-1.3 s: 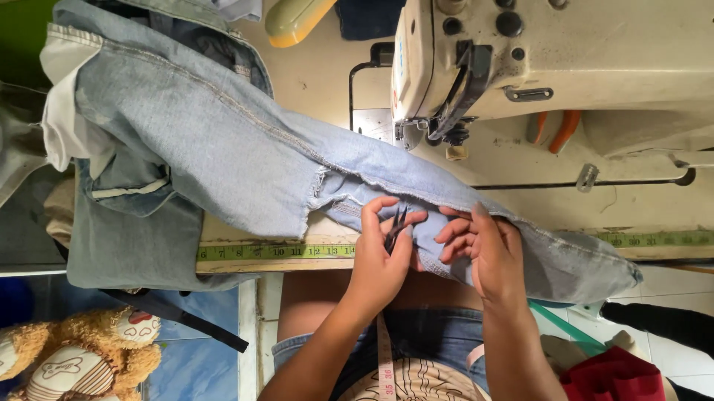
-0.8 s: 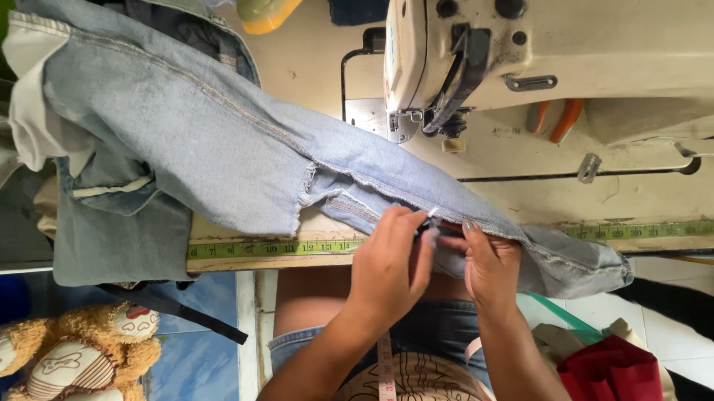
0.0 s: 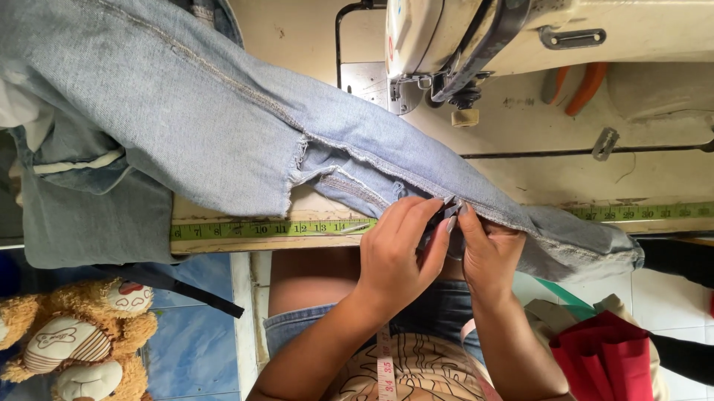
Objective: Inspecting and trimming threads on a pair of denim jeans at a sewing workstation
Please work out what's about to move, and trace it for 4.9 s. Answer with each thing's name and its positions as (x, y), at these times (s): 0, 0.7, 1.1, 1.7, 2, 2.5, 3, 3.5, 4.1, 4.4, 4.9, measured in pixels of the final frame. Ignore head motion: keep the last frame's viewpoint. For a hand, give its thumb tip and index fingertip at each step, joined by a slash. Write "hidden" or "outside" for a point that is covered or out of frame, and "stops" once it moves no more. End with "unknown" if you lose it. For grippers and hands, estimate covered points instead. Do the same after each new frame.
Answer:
small black thread snips: (437, 218) (433, 223) (430, 226) (424, 230) (421, 232) (428, 231) (430, 228) (432, 225) (433, 227) (395, 198) (189, 190)
left hand: (445, 219)/(442, 204) (442, 222)/(436, 210) (440, 223)/(435, 212) (436, 216)/(431, 221) (435, 226)/(426, 223) (438, 225)/(430, 216) (437, 218)/(434, 216) (438, 210)/(443, 206) (439, 206)/(447, 205) (408, 181)/(415, 179) (178, 156)/(189, 156)
right hand: (461, 197)/(470, 188) (457, 207)/(482, 184) (455, 211)/(482, 184) (445, 218)/(464, 195) (451, 214)/(475, 189) (452, 218)/(470, 200) (453, 218)/(463, 205) (453, 215)/(462, 201) (454, 212)/(464, 197) (454, 210)/(462, 198) (456, 212)/(457, 202)

